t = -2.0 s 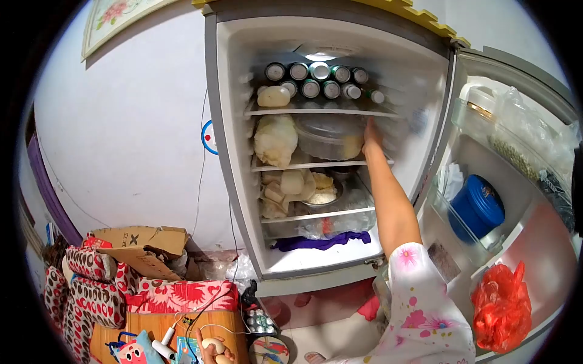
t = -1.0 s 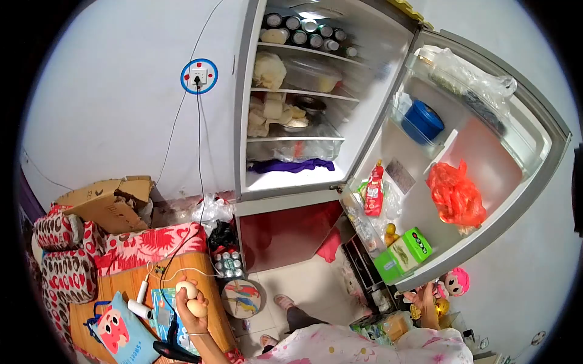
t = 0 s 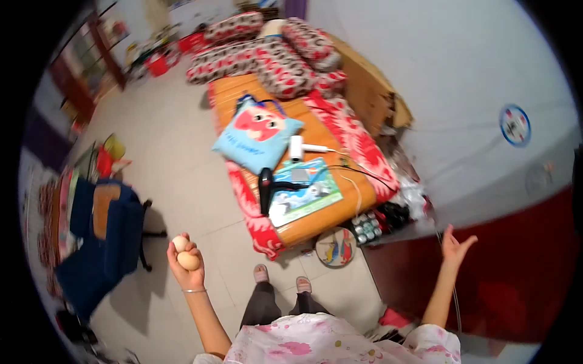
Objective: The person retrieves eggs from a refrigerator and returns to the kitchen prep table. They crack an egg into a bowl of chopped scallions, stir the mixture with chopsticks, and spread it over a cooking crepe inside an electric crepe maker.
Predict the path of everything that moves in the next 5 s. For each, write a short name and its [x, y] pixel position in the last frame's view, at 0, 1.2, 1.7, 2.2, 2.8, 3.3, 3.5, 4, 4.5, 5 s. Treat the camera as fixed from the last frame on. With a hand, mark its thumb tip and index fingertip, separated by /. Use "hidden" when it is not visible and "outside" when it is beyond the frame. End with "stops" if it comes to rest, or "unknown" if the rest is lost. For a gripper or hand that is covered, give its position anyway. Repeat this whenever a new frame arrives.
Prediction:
pale egg: [180, 244] [109, 126] [105, 103] [96, 94] [90, 90] [83, 89] [82, 93] [83, 82] [80, 83] [93, 62]
light brown egg: [189, 260] [108, 133] [104, 107] [96, 96] [91, 91] [84, 89] [82, 93] [83, 83] [80, 84] [91, 64]
left hand: [171, 242]/[180, 236] [104, 127]/[108, 124] [101, 104]/[104, 103] [93, 96]/[95, 95] [88, 93]/[89, 92] [81, 90]/[82, 89] [80, 95]/[81, 94] [81, 83]/[83, 82] [79, 83]/[80, 82] [92, 61]/[93, 62]
right hand: [473, 239]/[454, 232] [189, 106]/[189, 110] [192, 100]/[194, 101] [155, 77]/[157, 79] [139, 74]/[141, 74] [118, 72]/[119, 73] [97, 74]/[98, 75] [112, 80]/[112, 80] [90, 74]/[90, 74] [95, 64]/[96, 63]

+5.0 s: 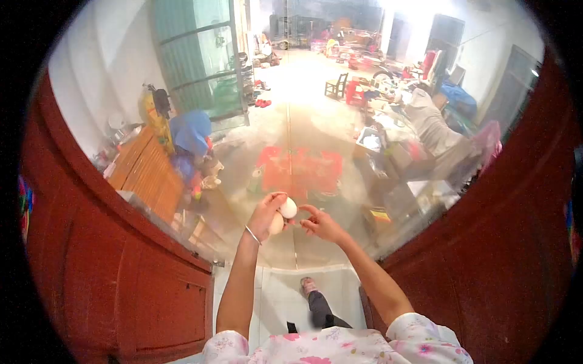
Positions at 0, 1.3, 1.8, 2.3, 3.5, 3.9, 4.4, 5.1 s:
pale egg: [288, 208] [245, 82] [267, 75] hidden [273, 49] [262, 50] [256, 43] [241, 36]
light brown egg: [276, 223] [250, 87] [270, 78] hidden [275, 50] [264, 51] [257, 44] [241, 36]
patterned plastic strip curtain: hidden [251, 31] [251, 31] [251, 31] [251, 31] [251, 31] [251, 31] [229, 35]
left hand: [283, 194]/[287, 195] [240, 79]/[243, 80] [258, 75]/[261, 76] unknown
right hand: [302, 223]/[300, 208] [351, 129]/[351, 129] [339, 112]/[342, 114] unknown

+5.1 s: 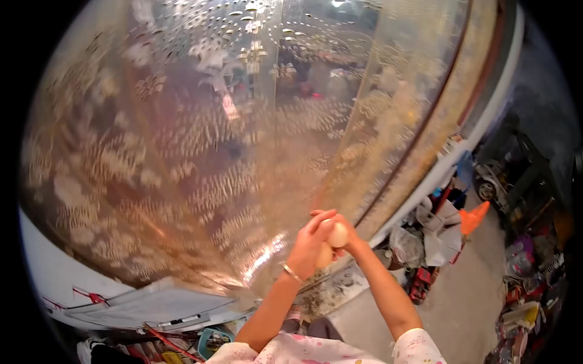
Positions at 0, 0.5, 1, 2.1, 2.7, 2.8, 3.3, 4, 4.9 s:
pale egg: [337, 234] [234, 142] [197, 153] [289, 77] [268, 66] [271, 64] [292, 50] [290, 42] [303, 34]
light brown egg: [323, 255] [232, 158] [200, 165] [286, 79] [268, 68] [270, 65] [289, 50] [287, 42] [290, 37]
patterned plastic strip curtain: [260, 136] [182, 160] [390, 100] hidden hidden hidden hidden hidden hidden
left hand: [327, 222]/[332, 214] [232, 131]/[220, 126] [191, 139]/[184, 148] [286, 73]/[289, 77] [265, 63]/[268, 66] [268, 61]/[271, 64] [290, 48]/[292, 50] [289, 40]/[290, 42] [292, 35]/[292, 37]
right hand: [320, 227]/[316, 212] [366, 139]/[366, 129] [389, 124]/[390, 117] [346, 155]/[346, 157] [328, 88]/[329, 90] [325, 91]/[326, 93] [312, 89]/[312, 89] [291, 41]/[292, 42] [303, 34]/[304, 35]

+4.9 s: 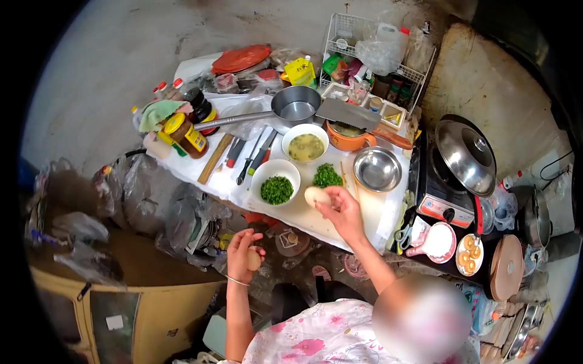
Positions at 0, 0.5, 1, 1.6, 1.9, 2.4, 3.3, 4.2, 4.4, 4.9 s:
pale egg: [317, 197] [298, 174] [274, 173] [282, 173] [281, 174] [281, 175] [278, 173] [280, 175] [279, 174] [272, 166]
light brown egg: [252, 260] [232, 186] hidden hidden hidden hidden hidden hidden hidden hidden
left hand: [248, 233]/[253, 231] [242, 169]/[244, 165] [264, 179]/[273, 162] [274, 178]/[280, 163] [274, 179]/[280, 165] [273, 180]/[280, 166] [270, 178]/[278, 164] [271, 180]/[280, 165] [270, 179]/[281, 165] [257, 172]/[270, 160]
right hand: [318, 207]/[323, 193] [299, 175]/[304, 170] [279, 173]/[282, 173] [282, 179]/[288, 170] [282, 180]/[287, 172] [282, 181]/[286, 173] [277, 184]/[283, 169] [278, 185]/[282, 171] [279, 185]/[282, 171] [286, 181]/[283, 163]

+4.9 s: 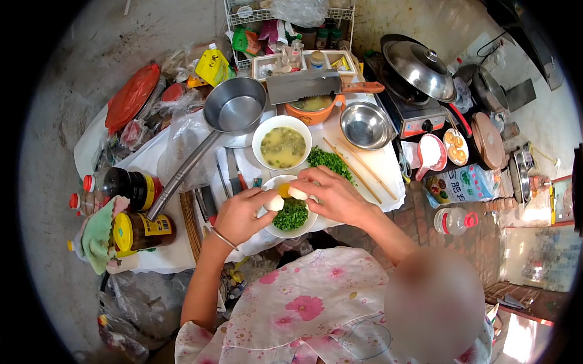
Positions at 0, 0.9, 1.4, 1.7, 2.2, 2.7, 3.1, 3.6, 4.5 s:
light brown egg: hidden hidden [250, 232] [253, 232] [257, 234] [267, 239] stops
wooden chopsticks: [361, 169] [351, 166] [358, 167] [363, 178] [340, 231] [349, 204] [348, 206] [348, 206] [351, 215]
left hand: [272, 215]/[276, 193] [280, 232]/[291, 213] [269, 227]/[281, 208] [269, 226]/[280, 208] [264, 221]/[278, 209] [272, 223]/[285, 210] [269, 225]/[280, 211] [270, 226]/[282, 212] [281, 230]/[287, 211]
right hand: [312, 202]/[296, 186] [356, 191]/[368, 172] [379, 194]/[382, 190] [390, 206]/[395, 202] [380, 245]/[374, 240] [365, 198]/[358, 200] [359, 199]/[351, 201] [363, 194]/[353, 199] [369, 201]/[359, 206]

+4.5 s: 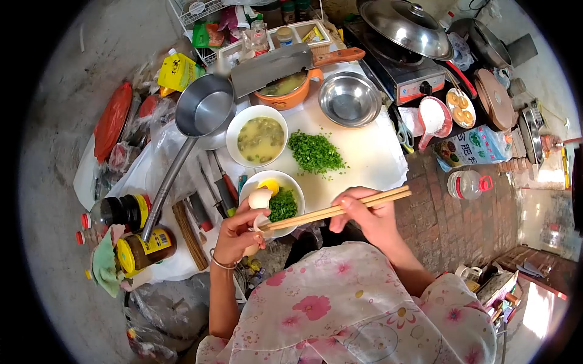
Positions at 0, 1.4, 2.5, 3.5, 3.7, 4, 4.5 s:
pale egg: [261, 204] [260, 198] [260, 197] [261, 207] [259, 206] [258, 206] [284, 215]
wooden chopsticks: [335, 210] [350, 195] [340, 195] [338, 218] [343, 210] [332, 227] [356, 216]
left hand: [261, 236]/[266, 213] [266, 232]/[269, 206] [266, 231]/[268, 206] [243, 240]/[257, 204] [226, 236]/[246, 199] [219, 238]/[249, 204] [230, 231]/[270, 198]
right hand: [351, 196]/[341, 203] [357, 186]/[351, 189] [355, 184]/[347, 191] [354, 210]/[342, 214] [359, 209]/[347, 209] [339, 236]/[332, 225] [374, 209]/[360, 211]

